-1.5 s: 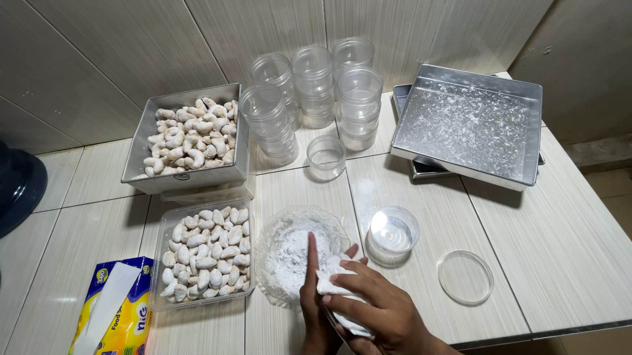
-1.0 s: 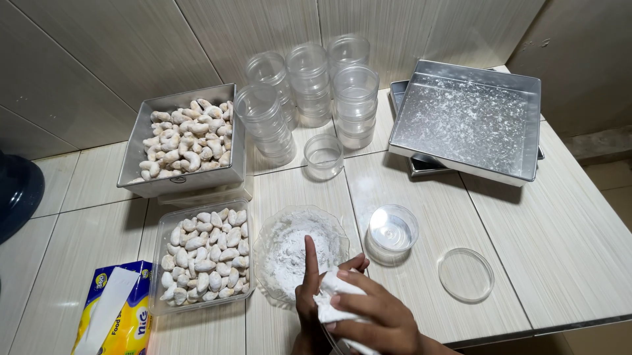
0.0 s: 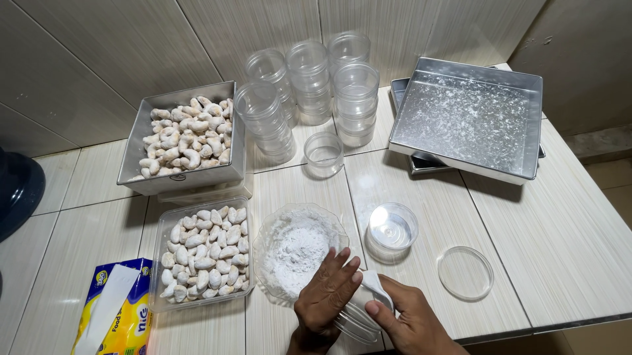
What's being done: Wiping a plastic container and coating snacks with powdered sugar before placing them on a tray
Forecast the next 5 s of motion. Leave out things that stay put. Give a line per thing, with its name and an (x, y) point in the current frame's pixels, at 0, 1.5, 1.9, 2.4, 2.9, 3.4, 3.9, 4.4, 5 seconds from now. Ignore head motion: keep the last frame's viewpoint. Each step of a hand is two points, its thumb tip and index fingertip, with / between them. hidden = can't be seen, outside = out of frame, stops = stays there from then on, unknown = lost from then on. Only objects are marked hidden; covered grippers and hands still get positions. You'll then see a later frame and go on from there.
white tissue: (373, 289) (484, 266) (467, 254) (460, 253) (444, 256) (396, 265) (372, 257) stops
clear plastic jar: (359, 315) (373, 293) (393, 300) (411, 290) (411, 286) (398, 287) stops
clear round lid: (465, 273) (465, 273) (466, 268) (495, 258) (455, 263) (380, 262) (360, 271) stops
left hand: (351, 304)/(359, 273) (353, 298)/(354, 262) (375, 299)/(370, 270) (392, 288)/(386, 266) (395, 283)/(380, 255) (351, 275)/(345, 241) (350, 295)/(346, 243) (332, 283)/(350, 232) (334, 277)/(355, 227)
right hand: (368, 301)/(357, 294) (473, 283)/(481, 254) (446, 288)/(462, 250) (528, 247)/(471, 236) (475, 243)/(446, 239) (419, 258)/(402, 253) (387, 294)/(367, 269) (386, 293)/(368, 273) (382, 289)/(365, 266)

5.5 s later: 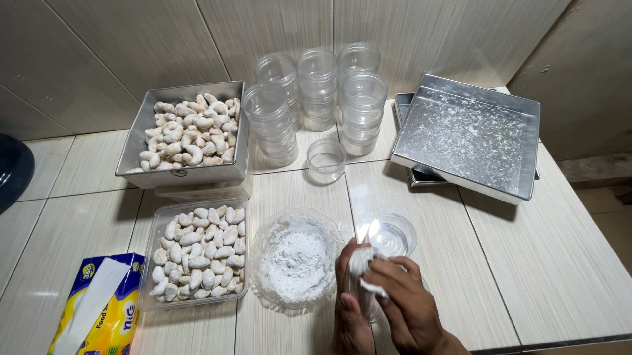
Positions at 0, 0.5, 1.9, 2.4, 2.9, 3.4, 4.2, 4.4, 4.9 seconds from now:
white tissue: (365, 266) (375, 283) (386, 261) (377, 263) (374, 260) (378, 253) (404, 280) (438, 271) (425, 286)
clear round lid: (359, 281) (363, 285) (365, 276) (354, 279) (352, 280) (359, 284) (409, 309) (434, 288) (424, 299)
left hand: (342, 296)/(353, 243) (347, 307)/(360, 249) (363, 294)/(349, 247) (319, 277)/(346, 232) (315, 280)/(331, 229) (325, 281)/(336, 231) (364, 283)/(405, 258) (380, 308)/(375, 256) (415, 326)/(385, 271)
right hand: (384, 298)/(365, 280) (387, 310)/(369, 287) (379, 303)/(368, 271) (383, 322)/(367, 286) (383, 314)/(368, 278) (385, 315)/(371, 276) (401, 343)/(403, 298) (423, 328)/(431, 277) (411, 334)/(416, 289)

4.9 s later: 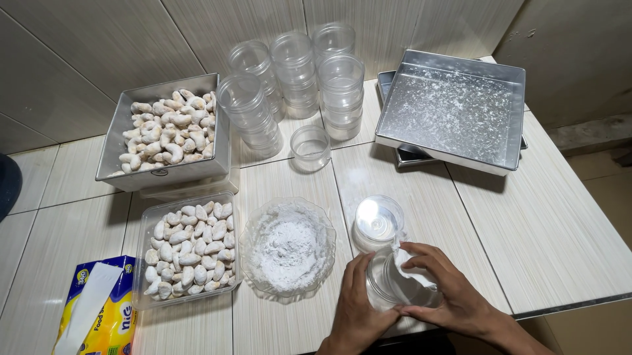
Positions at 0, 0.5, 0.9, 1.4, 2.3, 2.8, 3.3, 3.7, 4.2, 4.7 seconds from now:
white tissue: (412, 265) (412, 273) (399, 286) (422, 275) (442, 239) (452, 239) (446, 243) (445, 243) (446, 241) (413, 249)
clear plastic jar: (389, 282) (386, 302) (386, 319) (390, 291) (375, 232) (384, 209) (364, 157) (358, 151) stops
clear round lid: (411, 279) (409, 295) (405, 310) (412, 285) (377, 222) (385, 200) (364, 150) (359, 142) stops
clear plastic jar with lid: (378, 223) (378, 223) (378, 223) (378, 223) (378, 223) (378, 223) (362, 176) (354, 174) stops
clear plastic jar: (310, 149) (310, 149) (310, 149) (310, 149) (310, 149) (310, 149) (310, 149) (310, 149) (307, 147) (362, 264)
left hand: (405, 305)/(372, 254) (382, 316)/(374, 248) (370, 276)/(407, 285) (417, 314)/(386, 262) (401, 255)/(353, 217) (406, 230)/(365, 198) (387, 181)/(347, 149) (347, 167)/(322, 135) (320, 158)/(290, 132) (380, 294)/(359, 223)
right hand: (400, 314)/(403, 269) (418, 337)/(410, 279) (421, 352)/(400, 295) (407, 283)/(414, 262) (459, 231)/(457, 228) (473, 230)/(471, 229) (464, 235)/(463, 234) (465, 235)/(463, 234) (457, 236)/(463, 226) (425, 245)/(421, 222)

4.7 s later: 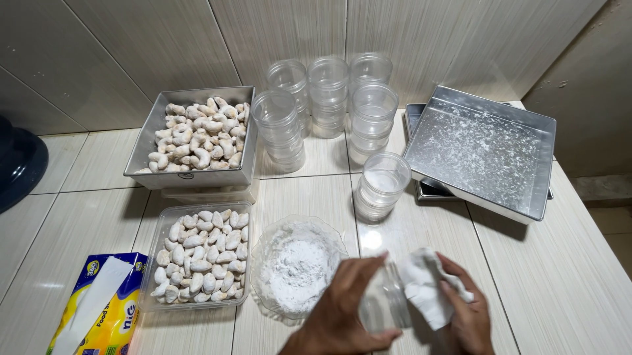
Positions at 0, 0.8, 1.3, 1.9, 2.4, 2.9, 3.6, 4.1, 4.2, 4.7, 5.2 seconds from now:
white tissue: (429, 286) (405, 284) (419, 272) (431, 292) (421, 281) (420, 276) (381, 257) (366, 271) (366, 304) (347, 277) (354, 282)
clear plastic jar: (381, 298) (411, 318) (418, 307) (396, 313) (339, 267) (336, 259) (359, 260) (363, 276) (366, 285) (349, 298) (355, 295)
clear round lid: (398, 294) (406, 298) (413, 291) (430, 312) (420, 299) (432, 303) stops
left hand: (396, 333)/(383, 256) (423, 323)/(432, 321) (409, 320)/(407, 284) (373, 292)/(402, 298) (301, 257)/(352, 226) (297, 251)/(348, 219) (331, 257)/(355, 221) (344, 293)/(355, 236) (354, 318)/(358, 247) (335, 276)/(351, 241) (326, 311)/(333, 229)
right hand: (442, 284)/(439, 259) (436, 290)/(408, 276) (442, 285)/(422, 262) (425, 324)/(426, 274) (412, 313)/(413, 273) (425, 301)/(417, 276) (391, 308)/(386, 278) (360, 315)/(346, 302) (358, 324)/(350, 317) (358, 316)/(342, 311) (358, 319)/(350, 315)

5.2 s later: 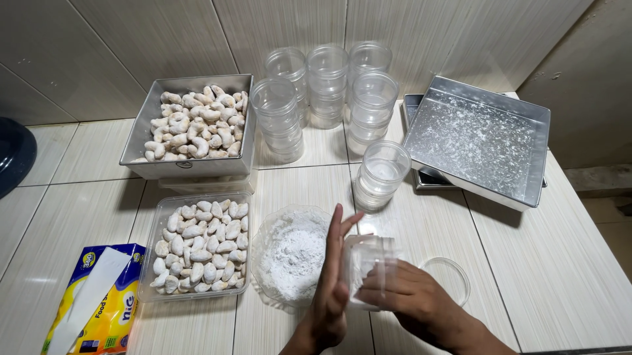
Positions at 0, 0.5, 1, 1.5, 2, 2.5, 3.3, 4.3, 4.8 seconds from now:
white tissue: (363, 264) (378, 302) (358, 276) (354, 270) (362, 272) (378, 301) (357, 305) (438, 246) (419, 249)
clear plastic jar: (369, 273) (378, 280) (367, 276) (360, 271) (366, 270) (371, 278) (358, 285) (355, 272) (397, 271)
left hand: (343, 287)/(342, 211) (379, 323)/(377, 258) (357, 287)/(366, 241) (341, 251)/(355, 215) (361, 306)/(356, 229) (376, 313)/(374, 260) (346, 299)/(361, 255) (325, 293)/(343, 242) (371, 281)/(370, 233)
right hand: (368, 300)/(359, 296) (375, 319)/(364, 319) (363, 306)/(352, 304) (368, 289)/(352, 288) (372, 302)/(357, 303) (379, 317)/(370, 307) (396, 316)/(350, 310) (462, 259)/(452, 236) (399, 268)/(405, 234)

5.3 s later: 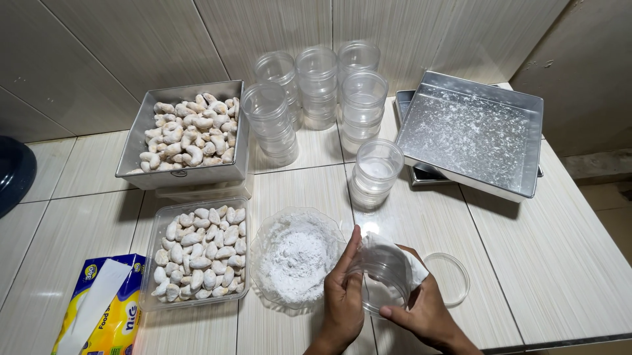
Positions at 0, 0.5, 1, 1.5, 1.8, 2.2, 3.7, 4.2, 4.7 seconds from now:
white tissue: (403, 258) (402, 256) (400, 293) (406, 279) (434, 286) (475, 266) (378, 295) (356, 306) (364, 290)
clear plastic jar: (382, 278) (382, 291) (396, 318) (393, 290) (391, 277) (398, 265) (403, 240) stops
clear round lid: (442, 280) (442, 280) (442, 280) (442, 280) (442, 280) (442, 280) (372, 282) (351, 278) (348, 273)
left hand: (358, 272)/(357, 230) (364, 268)/(349, 229) (363, 285)/(373, 266) (385, 278)/(403, 266) (367, 280)/(389, 248) (383, 254)/(385, 229) (352, 292)/(355, 233) (312, 278)/(342, 223) (312, 274)/(349, 220)
right hand: (379, 307)/(387, 247) (387, 336)/(398, 285) (388, 306)/(364, 295) (387, 288)/(383, 273) (422, 290)/(418, 267) (474, 291)/(468, 255) (402, 353)/(384, 293) (383, 352)/(357, 308) (386, 336)/(362, 299)

